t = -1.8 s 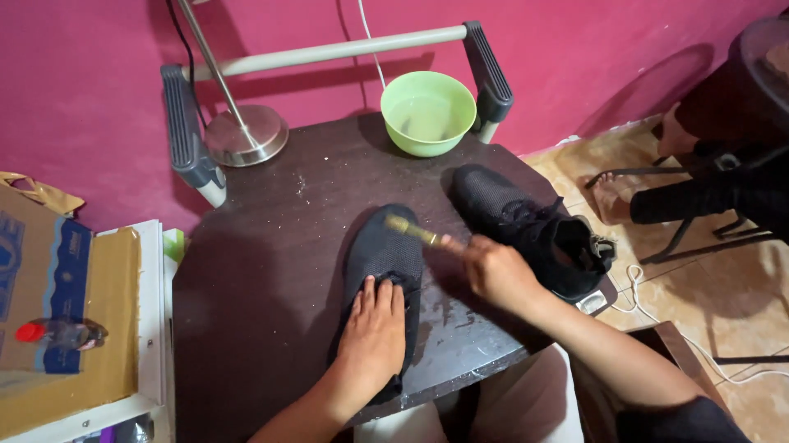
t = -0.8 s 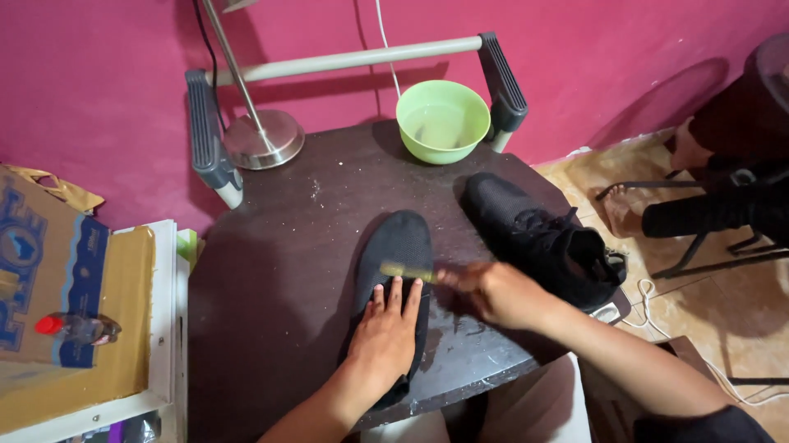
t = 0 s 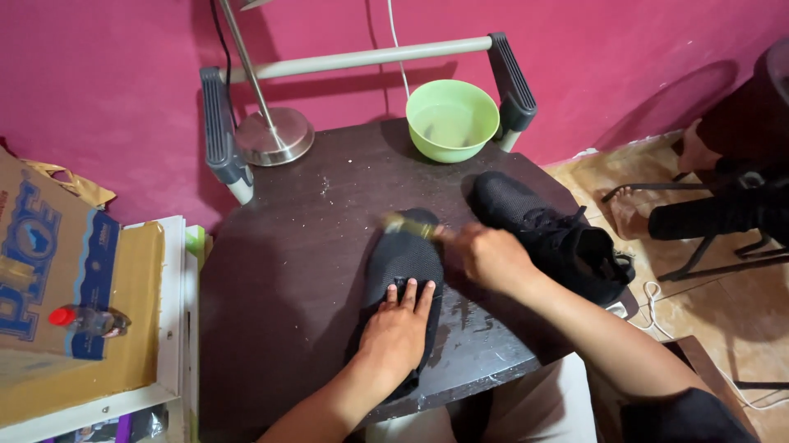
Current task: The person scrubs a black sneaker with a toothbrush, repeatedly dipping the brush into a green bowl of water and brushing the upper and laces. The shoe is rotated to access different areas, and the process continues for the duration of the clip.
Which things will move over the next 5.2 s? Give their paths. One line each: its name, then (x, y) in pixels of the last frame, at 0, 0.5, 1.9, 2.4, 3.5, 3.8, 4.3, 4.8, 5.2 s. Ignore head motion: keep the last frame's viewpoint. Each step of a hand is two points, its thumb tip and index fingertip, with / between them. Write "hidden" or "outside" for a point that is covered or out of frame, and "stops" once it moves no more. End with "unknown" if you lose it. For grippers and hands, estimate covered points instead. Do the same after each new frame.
black sneaker: (402, 293) (402, 291) (405, 285) (403, 300) (391, 321) (394, 335) (395, 324) stops
yellow toothbrush: (428, 231) (464, 228) (483, 133) (478, 135) (406, 310) (418, 275) (416, 290) (428, 283) (407, 306)
left hand: (404, 324)/(429, 285) (406, 325)/(429, 285) (433, 339)/(385, 359) (383, 272)/(340, 300) (386, 241)/(389, 280) (359, 229)/(344, 299) (346, 231)/(373, 296) (345, 231)/(386, 291) (361, 222)/(382, 294)
right hand: (452, 253)/(438, 238) (506, 262)/(478, 235) (493, 144)/(484, 135) (492, 151)/(481, 137) (453, 324)/(423, 313) (465, 301)/(437, 285) (462, 306)/(435, 296) (474, 300)/(448, 289) (457, 321)/(428, 314)

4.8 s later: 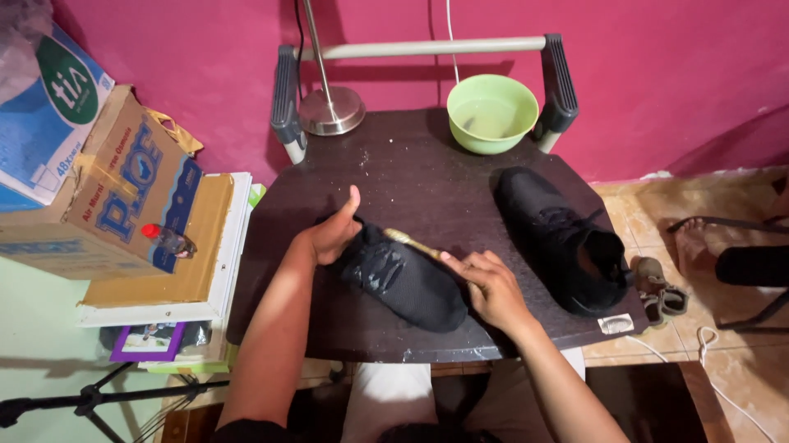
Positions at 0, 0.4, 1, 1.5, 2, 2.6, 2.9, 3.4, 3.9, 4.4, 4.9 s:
yellow toothbrush: (427, 250) (402, 264) (395, 276) (393, 278) (390, 298) (403, 289) (407, 258) (417, 255) (422, 242) (406, 261) (405, 269)
left hand: (358, 188)/(389, 250) (369, 179)/(381, 248) (381, 188)/(377, 248) (380, 188)/(378, 226) (381, 187)/(375, 224) (380, 189)/(378, 228) (378, 189)/(383, 242) (370, 189)/(378, 249) (378, 183)/(389, 242) (355, 190)/(394, 246) (340, 206)/(396, 234)
right hand: (467, 274)/(442, 258) (445, 286)/(419, 274) (439, 295)/(413, 286) (434, 298)/(408, 287) (433, 305)/(403, 300) (444, 290)/(419, 289) (447, 271)/(423, 267) (455, 284)/(434, 267) (455, 274)/(434, 255) (446, 284)/(422, 268) (446, 313)/(424, 278)

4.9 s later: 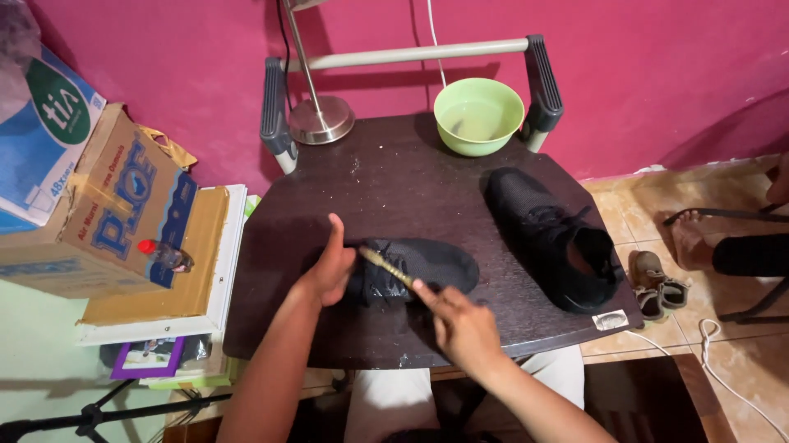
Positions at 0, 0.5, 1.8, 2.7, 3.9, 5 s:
black sneaker: (394, 272) (399, 271) (411, 292) (404, 287) (345, 253) (394, 282)
yellow toothbrush: (399, 274) (412, 299) (428, 282) (423, 309) (425, 325) (422, 303)
left hand: (331, 214)/(390, 239) (320, 248)/(341, 285) (324, 269)/(350, 305) (318, 276)/(394, 271) (325, 336)/(361, 345) (302, 297)/(334, 328)
right hand: (442, 317)/(418, 283) (446, 334)/(427, 309) (458, 327)/(445, 298) (460, 346)/(446, 324) (445, 375)/(441, 347) (466, 334)/(443, 313)

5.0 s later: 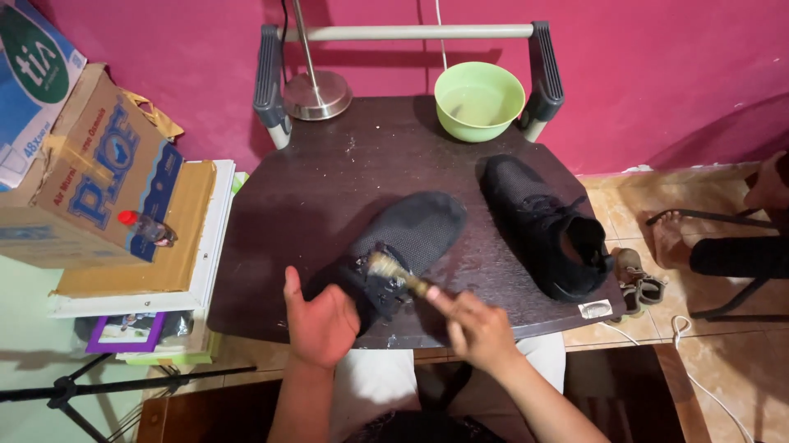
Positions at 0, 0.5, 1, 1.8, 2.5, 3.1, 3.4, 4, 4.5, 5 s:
black sneaker: (387, 261) (397, 273) (405, 320) (398, 280) (384, 263) (390, 266) (383, 233) (372, 210) stops
yellow toothbrush: (414, 283) (420, 278) (420, 299) (476, 147) (505, 105) (504, 102) (474, 132) (387, 257) (385, 260) (380, 267)
left hand: (293, 272)/(324, 304) (307, 263)/(334, 301) (352, 220)/(349, 276) (344, 234)/(344, 281) (338, 252)/(336, 282) (333, 236)/(330, 275) (336, 210)/(338, 246) (315, 193)/(355, 195) (318, 195)/(362, 194) (313, 203)/(338, 214)
right hand: (456, 315)/(434, 293) (461, 311)/(437, 286) (466, 305)/(441, 299) (503, 183)/(490, 164) (518, 119)/(508, 107) (515, 140)/(509, 110) (495, 173)/(479, 149) (419, 302)/(402, 266) (417, 309)/(400, 270) (410, 318)/(394, 279)

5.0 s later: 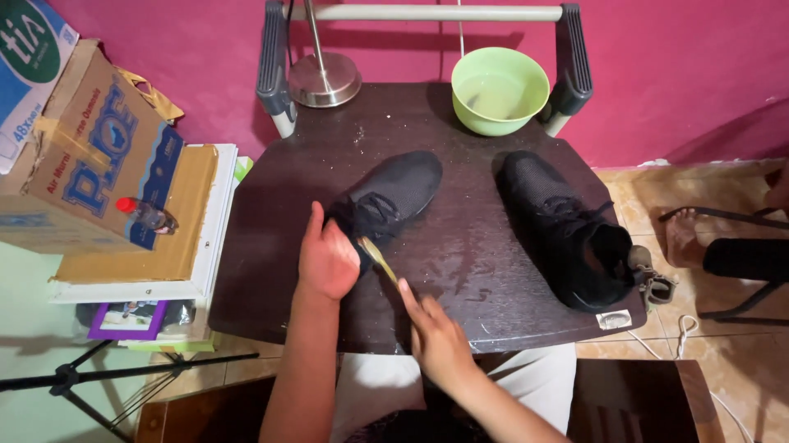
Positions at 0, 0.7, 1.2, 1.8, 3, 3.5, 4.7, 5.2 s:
black sneaker: (376, 210) (381, 219) (386, 221) (389, 220) (388, 221) (397, 232) (408, 250) (391, 292)
yellow toothbrush: (388, 271) (429, 274) (430, 270) (408, 267) (436, 275) (485, 230) (512, 97) (455, 211)
left hand: (319, 203)/(345, 216) (318, 213)/(363, 208) (325, 216)/(373, 206) (323, 219)/(373, 206) (323, 217)/(356, 233) (339, 216)/(350, 238) (363, 224)/(359, 221) (378, 260)/(370, 263)
right hand: (419, 324)/(403, 284) (455, 323)/(444, 284) (456, 322)/(445, 283) (439, 319)/(425, 279) (461, 329)/(452, 286) (506, 283)/(497, 243) (527, 133)/(518, 107) (481, 249)/(464, 213)

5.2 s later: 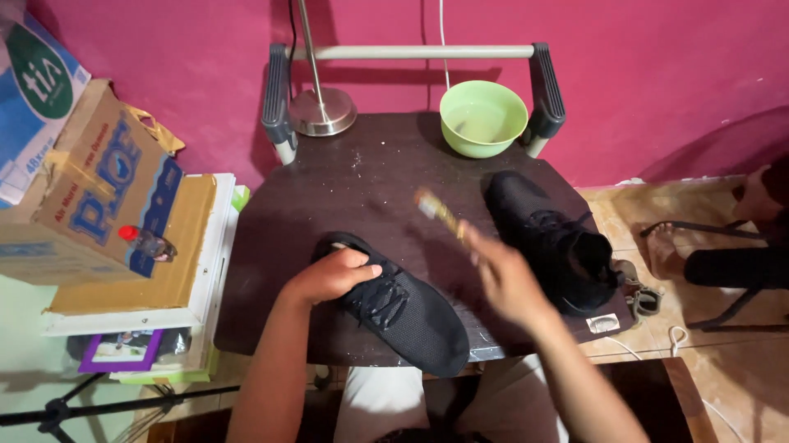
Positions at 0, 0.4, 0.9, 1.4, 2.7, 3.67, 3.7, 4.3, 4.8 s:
yellow toothbrush: (452, 224) (416, 283) (403, 294) (412, 279) (405, 297) (421, 264) (427, 257) (407, 287) (408, 282)
left hand: (381, 274)/(373, 278) (373, 251)/(373, 263) (374, 253)/(377, 263) (379, 257)/(383, 263) (349, 265)/(360, 249) (349, 266)/(361, 250) (350, 266)/(361, 250) (352, 267)/(363, 250) (365, 256)/(384, 245)
right hand: (478, 259)/(461, 225) (455, 309)/(430, 280) (445, 313)/(418, 299) (447, 307)/(424, 288) (441, 310)/(416, 297) (451, 295)/(432, 275) (455, 290)/(438, 265) (439, 300)/(436, 311) (439, 297)/(435, 305)

